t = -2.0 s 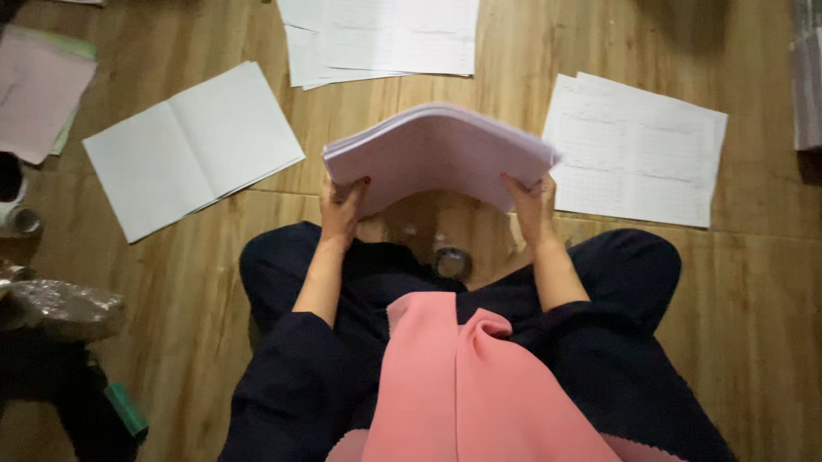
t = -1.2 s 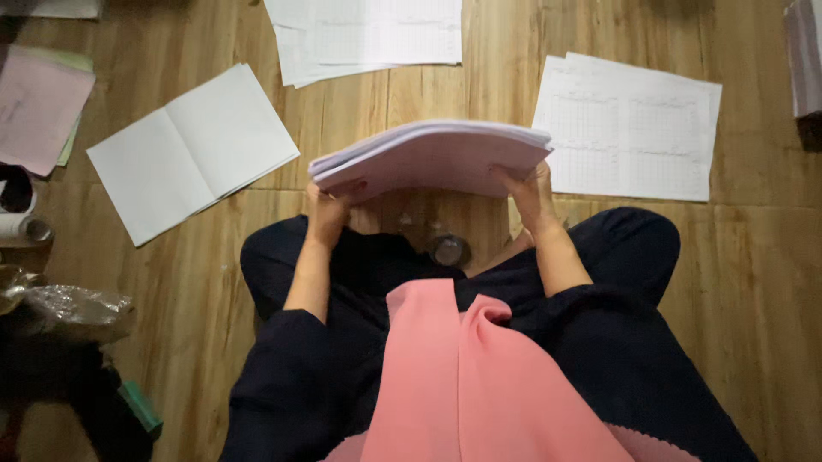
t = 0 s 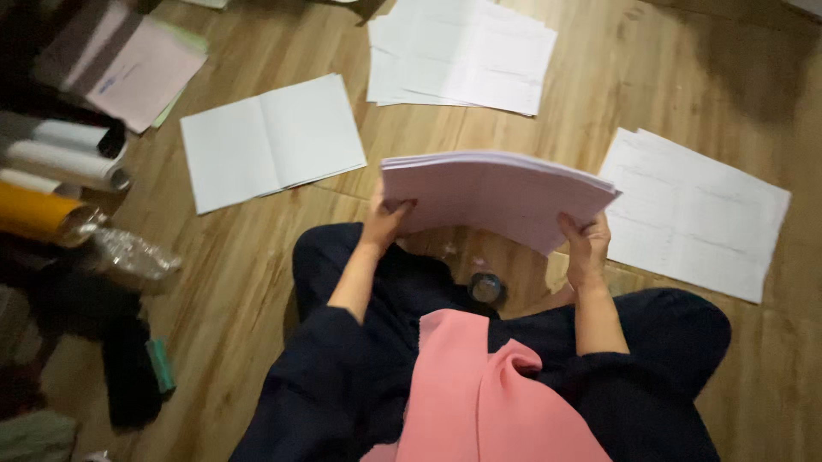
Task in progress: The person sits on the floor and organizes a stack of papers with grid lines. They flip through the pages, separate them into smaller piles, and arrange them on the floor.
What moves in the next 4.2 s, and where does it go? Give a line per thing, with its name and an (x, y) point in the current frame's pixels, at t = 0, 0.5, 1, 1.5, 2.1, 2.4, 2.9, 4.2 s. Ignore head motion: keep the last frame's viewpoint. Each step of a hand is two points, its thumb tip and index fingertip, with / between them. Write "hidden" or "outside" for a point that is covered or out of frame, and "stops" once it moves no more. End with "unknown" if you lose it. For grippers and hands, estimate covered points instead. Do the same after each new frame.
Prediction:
thick stack of grid papers: (498, 195) (484, 190) (483, 176) (481, 173) (487, 178) (498, 179) (477, 181) (468, 205)
left hand: (420, 203)/(402, 178) (424, 202)/(411, 188) (421, 191)/(401, 168) (432, 194)/(408, 173) (410, 195)/(399, 176) (422, 189)/(410, 172) (404, 204)/(401, 190) (424, 217)/(405, 203)
right hand: (560, 223)/(581, 204) (550, 224)/(570, 205) (554, 216)/(578, 199) (550, 205)/(585, 201) (554, 216)/(562, 201) (557, 217)/(565, 217) (541, 220)/(549, 216) (527, 231)/(545, 230)

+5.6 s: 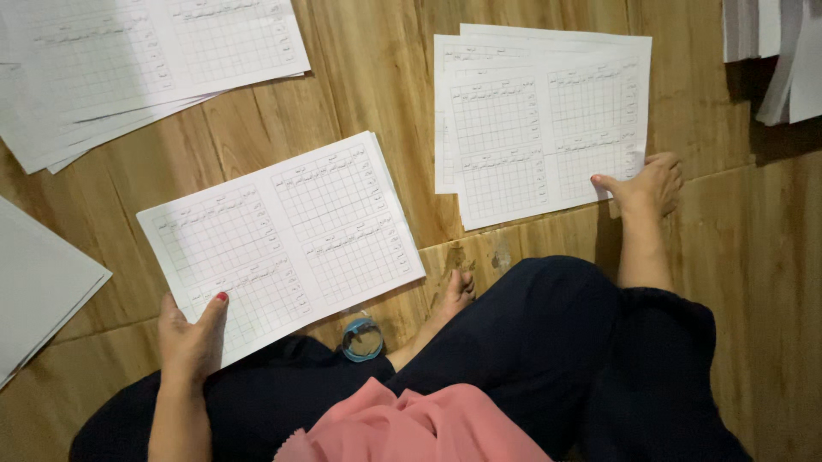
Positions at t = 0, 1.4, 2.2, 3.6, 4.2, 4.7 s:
thick stack of grid papers: (283, 246) (314, 219) (308, 230) (297, 240) (321, 268) (318, 213)
grid paper sheet: (550, 133) (301, 233) (307, 248) (307, 248) (307, 248) hidden
grid paper sheet: hidden (556, 123) (556, 123) (571, 107) (348, 114) (325, 197)
left hand: (220, 301)/(199, 285) (152, 298)/(216, 282) (242, 276)/(221, 268) (222, 294)/(213, 289) (167, 282)/(211, 276) (222, 280)/(219, 276)
right hand: (595, 186)/(654, 170) (423, 234)/(428, 221) (442, 229)/(466, 204) (653, 156)/(655, 143) (455, 183)/(470, 177) (410, 235)/(427, 216)

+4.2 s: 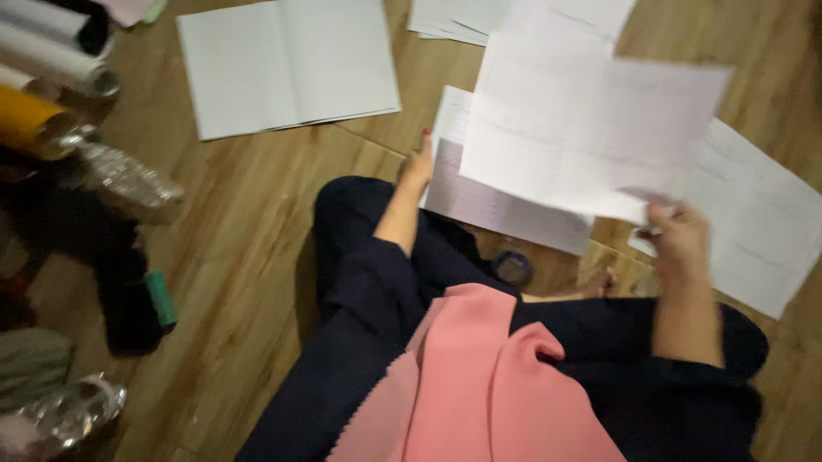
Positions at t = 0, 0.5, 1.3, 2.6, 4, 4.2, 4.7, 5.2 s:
thick stack of grid papers: (503, 205) (517, 175) (515, 183) (500, 192) (501, 173) (507, 177) (519, 177) (526, 177)
grid paper sheet: (588, 128) (519, 173) (486, 191) (486, 191) hidden hidden hidden hidden
grid paper sheet: (751, 218) (751, 218) (757, 221) (694, 118) (519, 171) (519, 171) (519, 171) hidden
grid paper sheet: hidden hidden hidden outside (720, 204) (728, 206) (738, 140) (528, 174)
left hand: (433, 135)/(430, 160) (455, 160)/(439, 162) (450, 169)/(439, 169) (419, 125)/(434, 152) (435, 167)/(415, 164) (439, 168)/(419, 164) (455, 163)/(434, 154) (458, 157)/(437, 161)
right hand: (651, 208)/(663, 213) (569, 233)/(586, 232) (750, 285)/(797, 303) (783, 196)/(804, 181) (734, 273)/(793, 296) (756, 264)/(785, 269) outside (578, 231)/(591, 227)

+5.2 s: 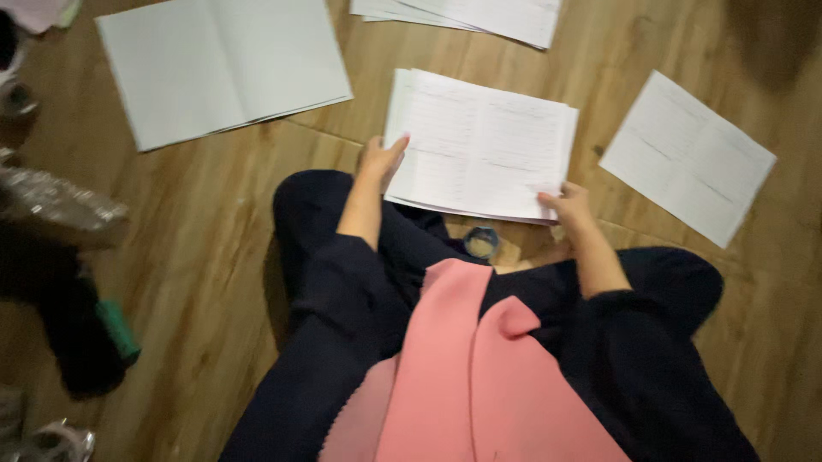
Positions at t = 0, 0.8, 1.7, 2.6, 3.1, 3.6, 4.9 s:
thick stack of grid papers: (479, 148) (457, 150) (476, 143) (476, 146) (474, 144) (474, 145) (500, 129)
grid paper sheet: (688, 158) (676, 160) (718, 37) (475, 141) (474, 145) (474, 145) hidden
left hand: (408, 136)/(389, 143) (381, 131)/(369, 141) (379, 116)/(381, 151) (398, 124)/(391, 146) (407, 134)/(393, 143) (414, 145)/(403, 148) (418, 152)/(414, 130)
right hand: (535, 194)/(548, 188) (715, 221)/(764, 234) (773, 113)/(761, 113) (528, 192)/(540, 186) (584, 174)/(615, 176) unknown

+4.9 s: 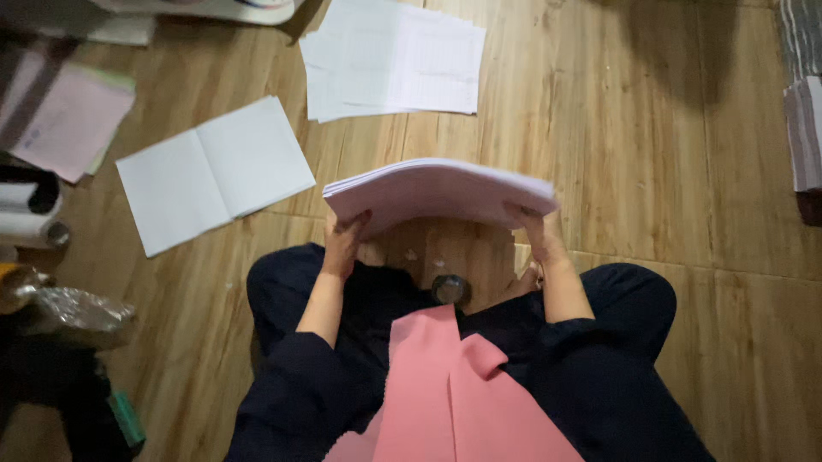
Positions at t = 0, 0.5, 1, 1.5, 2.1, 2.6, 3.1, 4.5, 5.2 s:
thick stack of grid papers: (439, 193) (450, 178) (446, 191) (452, 186) (448, 184) (449, 182) (437, 185) (420, 213) (413, 205)
loose bunch of grid sheets: (393, 60) (393, 60) (393, 60) (393, 60) (393, 60) (393, 60) (393, 60) (338, 58) (362, 31)
left hand: (371, 225)/(366, 207) (374, 197)/(363, 184) (383, 204)/(356, 188) (379, 205)/(364, 190) (375, 216)/(357, 191) (378, 213)/(365, 200) (373, 217)/(363, 211) (377, 207)/(368, 231) (379, 207)/(370, 223)
right hand: (510, 212)/(525, 188) (499, 199)/(530, 191) (505, 207)/(521, 188) (508, 204)/(532, 185) (500, 205)/(523, 187) (501, 210)/(519, 189) (508, 209)/(513, 197) (455, 106)/(483, 105) (491, 44)/(495, 51)

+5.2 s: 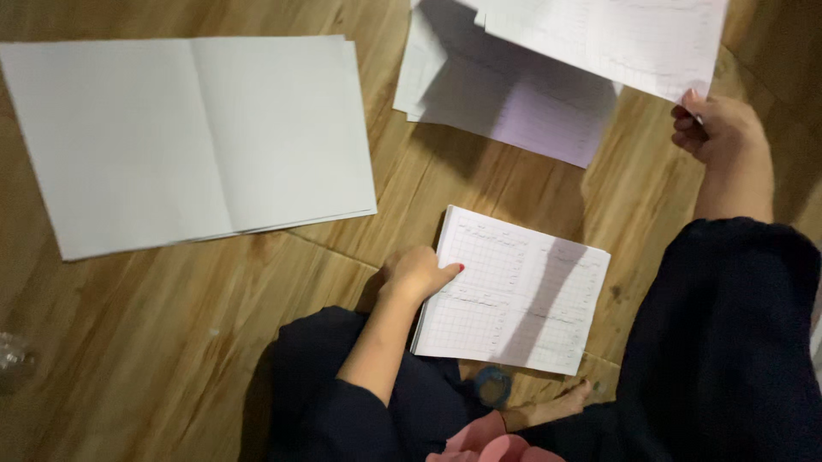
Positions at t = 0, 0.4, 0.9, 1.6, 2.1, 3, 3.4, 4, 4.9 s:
thick stack of grid papers: (510, 291) (506, 262) (493, 239) (504, 231) (496, 226) (535, 269) (533, 285) (531, 288) (552, 295)
loose bunch of grid sheets: (591, 32) (584, 74) (647, 76) (645, 79) (717, 91) (631, 98) (715, 54) (581, 88) (571, 23)
left hand: (463, 274)/(433, 276) (457, 247)/(425, 242) (445, 226)/(411, 224) (465, 211)/(423, 208) (458, 207)/(419, 204) (491, 250)/(456, 260) (490, 266)/(456, 275) (490, 263)/(457, 277) (511, 280)/(476, 279)
right hand: (681, 99)/(678, 109) (646, 126)/(666, 130) (711, 121)/(724, 113) (667, 55)/(703, 84) (736, 112)/(750, 118) (719, 150)/(726, 145) (772, 63)/(772, 52) (602, 110)/(631, 90) (648, 296)/(644, 292)

